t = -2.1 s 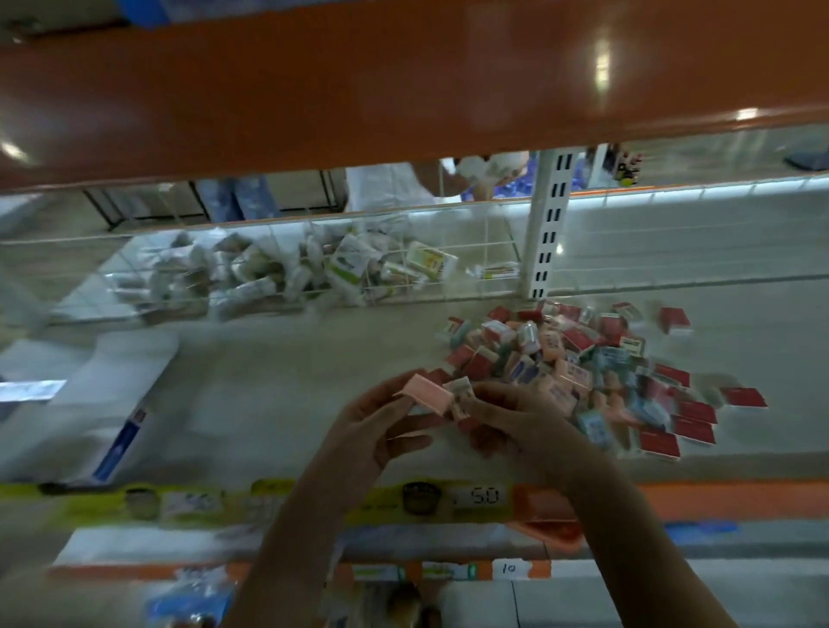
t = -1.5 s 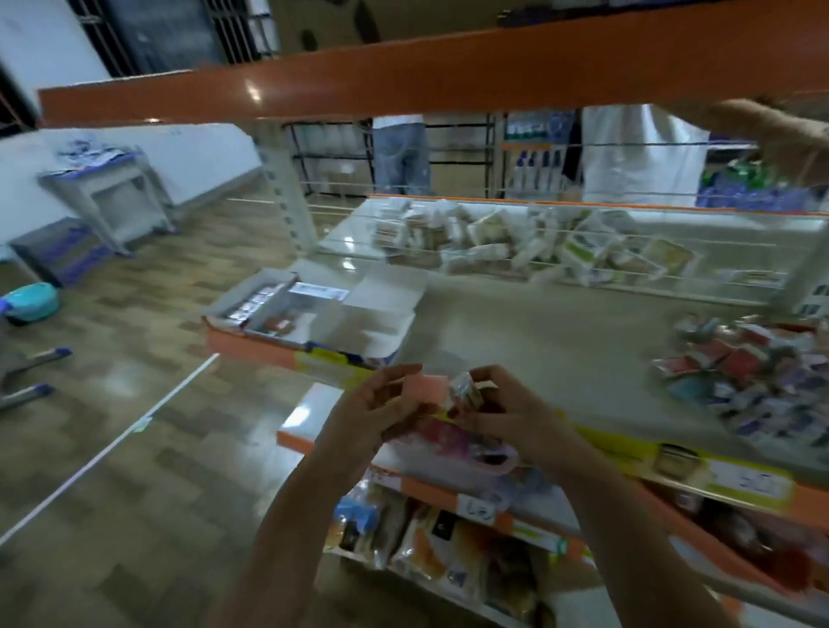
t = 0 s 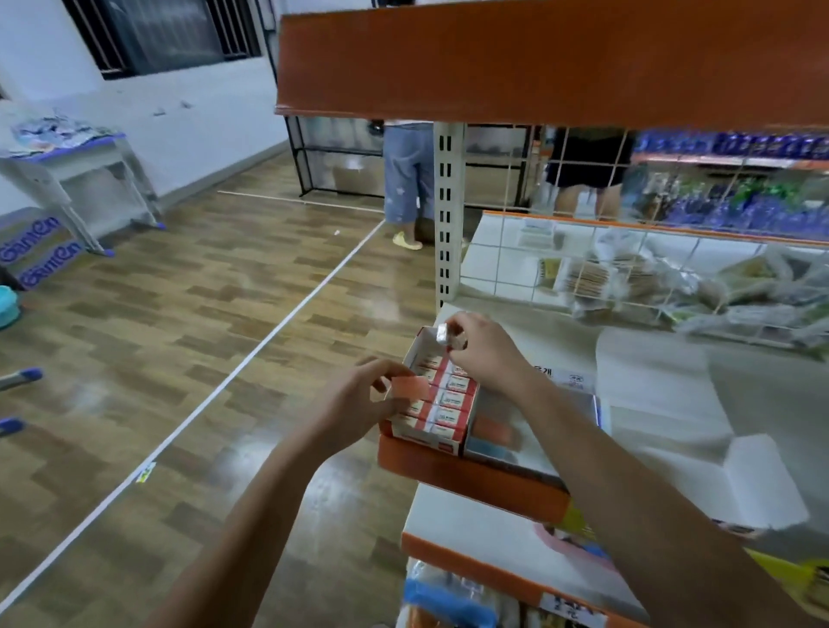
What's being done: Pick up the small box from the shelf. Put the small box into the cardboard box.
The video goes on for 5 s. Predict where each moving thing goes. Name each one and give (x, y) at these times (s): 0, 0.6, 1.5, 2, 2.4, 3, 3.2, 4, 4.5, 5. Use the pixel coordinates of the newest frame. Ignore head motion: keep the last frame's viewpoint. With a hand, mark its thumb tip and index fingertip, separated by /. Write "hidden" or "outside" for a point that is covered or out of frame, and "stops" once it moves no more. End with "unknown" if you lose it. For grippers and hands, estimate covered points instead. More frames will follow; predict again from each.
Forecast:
pink eraser: (408, 387) (411, 403) (413, 408) (469, 394) (516, 403) (512, 408) (513, 412) (510, 411) hidden hidden
small red and white boxed eraser: (444, 334) (428, 334) (427, 349) hidden hidden hidden hidden hidden hidden hidden
left hand: (407, 404)/(416, 376) (405, 412)/(421, 379) (408, 413)/(427, 385) (465, 400)/(486, 374) (523, 402)/(530, 388) (530, 398)/(531, 392) (531, 401)/(539, 403) (514, 387)/(534, 403) (513, 391)/(527, 407) (715, 426)/(729, 410)
right hand: (452, 351)/(444, 330) (435, 345)/(425, 323) (424, 342)/(429, 342) (542, 356)/(544, 362) (601, 409)/(626, 442) (586, 408)/(604, 448) (585, 408)/(603, 442) (596, 416)/(607, 445) (597, 414)/(613, 446) (748, 438)/(756, 419)

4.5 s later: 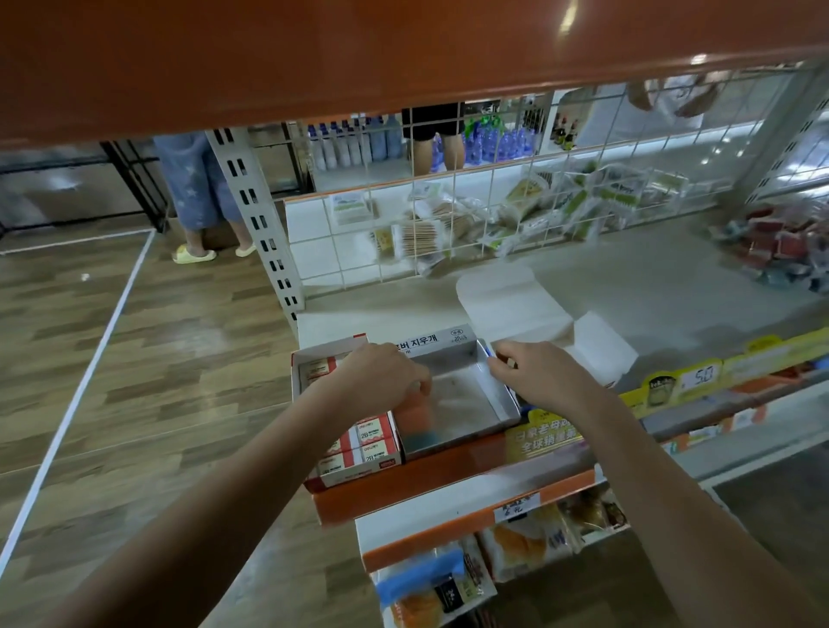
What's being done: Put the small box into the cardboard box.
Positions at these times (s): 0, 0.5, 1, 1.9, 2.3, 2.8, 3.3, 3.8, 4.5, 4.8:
pink eraser: hidden hidden hidden hidden hidden outside outside (802, 463) (385, 430) (330, 389)
small red and white boxed eraser: hidden hidden hidden hidden hidden outside outside (822, 415) (435, 367) (344, 355)
left hand: (417, 372)/(432, 378) (572, 322)/(571, 305) outside outside outside outside outside (780, 485)/(824, 441) (387, 448)/(381, 415) (333, 404)/(323, 376)
right hand: (491, 355)/(515, 374) (590, 320)/(586, 303) outside outside outside outside outside (787, 437)/(792, 439) (428, 386)/(389, 365) (351, 355)/(326, 337)

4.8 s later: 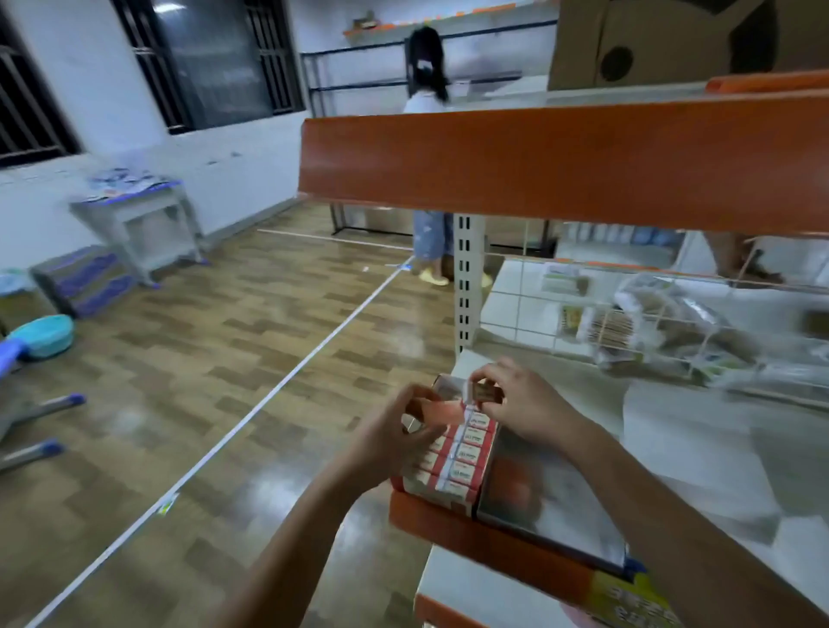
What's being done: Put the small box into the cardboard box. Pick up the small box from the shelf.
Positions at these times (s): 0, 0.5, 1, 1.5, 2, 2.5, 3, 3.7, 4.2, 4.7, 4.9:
pink eraser: (443, 413) (432, 392) (457, 373) (531, 443) (531, 444) (541, 452) hidden hidden (542, 451) hidden hidden
left hand: (440, 428)/(442, 400) (428, 407)/(435, 384) (454, 384)/(463, 363) (534, 459)/(545, 440) (534, 459)/(550, 436) (546, 453)/(563, 446) (552, 448)/(556, 445) (547, 457)/(556, 462) (539, 450)/(547, 461) (540, 452)/(546, 468) (545, 454)/(546, 460)
right hand: (478, 399)/(466, 374) (476, 398)/(476, 381) (495, 397)/(500, 377) (611, 480)/(643, 489) (599, 494)/(625, 519) (607, 498)/(619, 528) (614, 499)/(622, 521) (612, 494)/(625, 517) (619, 504)/(628, 512) stops

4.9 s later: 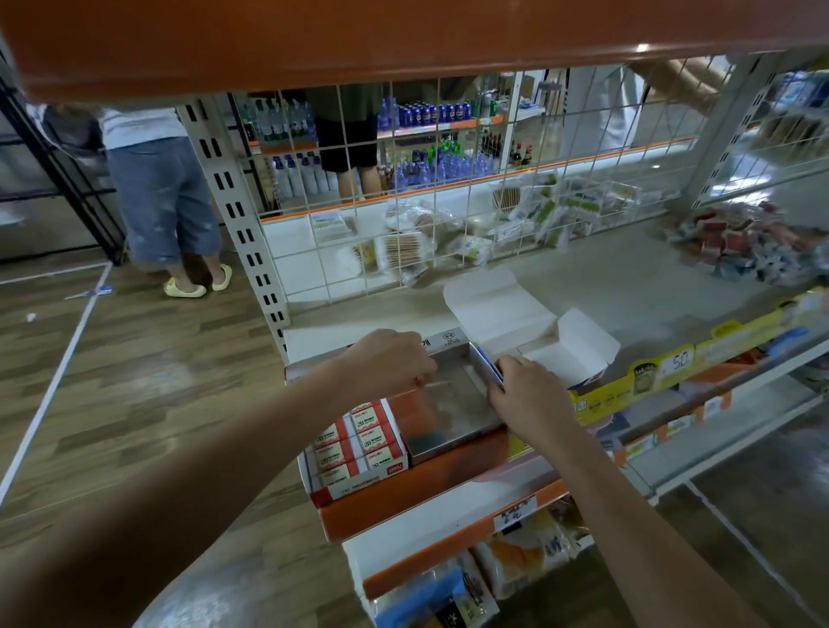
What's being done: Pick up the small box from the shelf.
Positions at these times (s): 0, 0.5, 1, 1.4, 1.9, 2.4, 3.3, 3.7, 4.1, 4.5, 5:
small blue and white boxed eraser: hidden hidden hidden hidden hidden hidden (769, 247) (818, 228) outside (828, 274) outside
left hand: (426, 372)/(426, 377) (512, 309)/(509, 310) (749, 290)/(733, 277) outside/(822, 260) (781, 247)/(782, 222) (789, 245)/(762, 222) (789, 250)/(753, 230) outside/(810, 213) outside/(827, 223) (825, 288)/outside outside
right hand: (489, 372)/(495, 373) (518, 318)/(527, 327) (756, 293)/(759, 274) outside outside (809, 247)/(801, 241) (828, 245)/(822, 242) outside outside outside outside

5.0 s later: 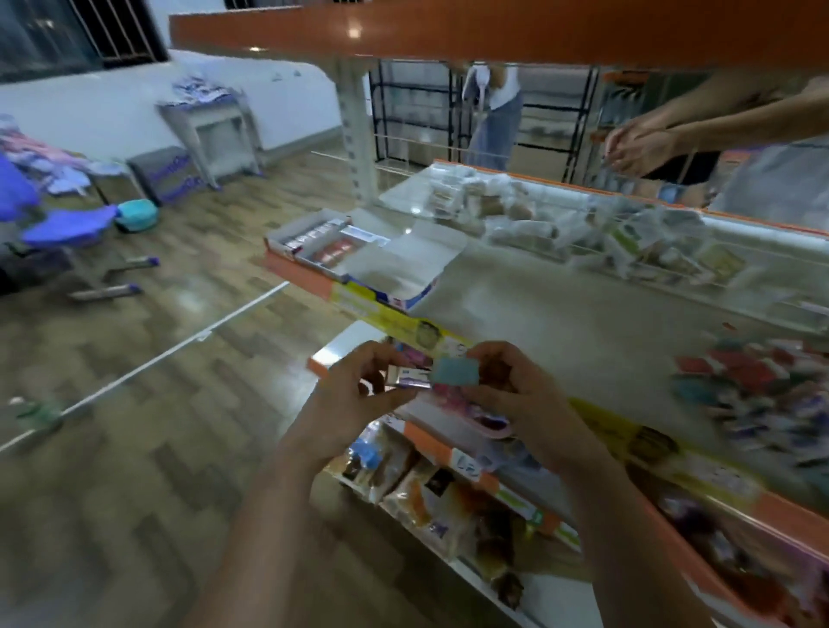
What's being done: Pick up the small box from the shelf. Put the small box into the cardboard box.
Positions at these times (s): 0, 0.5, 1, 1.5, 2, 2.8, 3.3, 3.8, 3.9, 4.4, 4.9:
small blue and white boxed eraser: (409, 377) (288, 338) (289, 255) (295, 225) (296, 220) (322, 218) (382, 253) (394, 299) (394, 299) (389, 300) (381, 298)
light blue eraser: (455, 372) (317, 335) (299, 243) (315, 242) (319, 257) stops
left hand: (415, 390)/(413, 367) (293, 348)/(289, 331) (291, 264)/(290, 248) (294, 231)/(296, 221) (293, 224)/(301, 217) (321, 224)/(321, 211) (382, 257)/(386, 247) (393, 296)/(401, 291) (392, 296)/(400, 292) (396, 297)/(407, 301) (389, 295)/(394, 299)
right hand: (460, 393)/(467, 361) (330, 363)/(334, 335) (312, 264)/(310, 246) (327, 251)/(332, 244) (331, 268)/(336, 262) (339, 248)/(346, 243) (430, 268)/(447, 270) (426, 277)/(434, 288) (426, 277)/(434, 288) (428, 281)/(436, 291) (429, 283)/(439, 296)

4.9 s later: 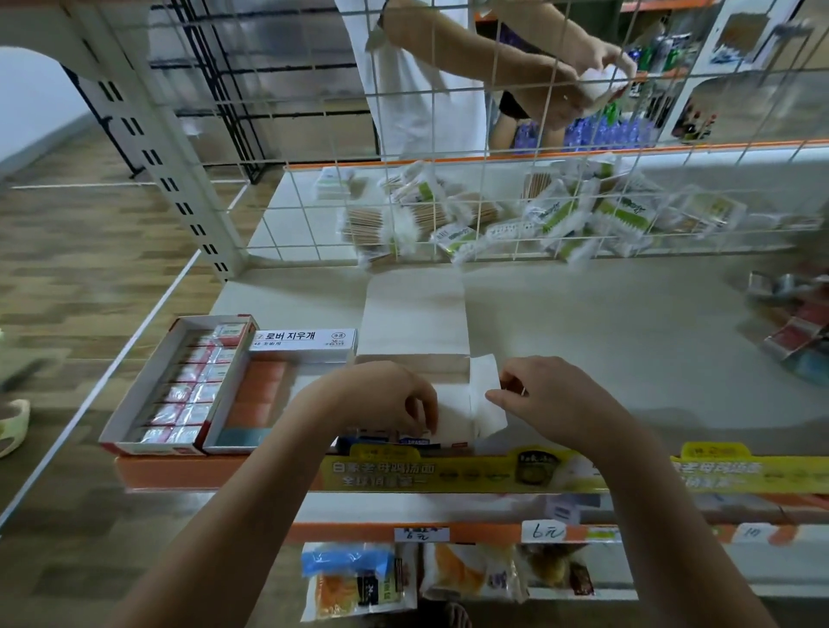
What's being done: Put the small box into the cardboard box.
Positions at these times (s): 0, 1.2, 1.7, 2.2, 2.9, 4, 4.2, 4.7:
pink eraser: hidden hidden hidden hidden outside (777, 600) outside (360, 624)
light blue eraser: hidden hidden hidden hidden outside (822, 564) outside (402, 590)
left hand: (423, 428)/(436, 430) outside outside outside outside (809, 618)/(752, 560) outside/(613, 614) outside/(341, 579)
right hand: (484, 384)/(503, 393) outside outside outside outside (822, 590)/(806, 543) outside (402, 613)/(392, 583)

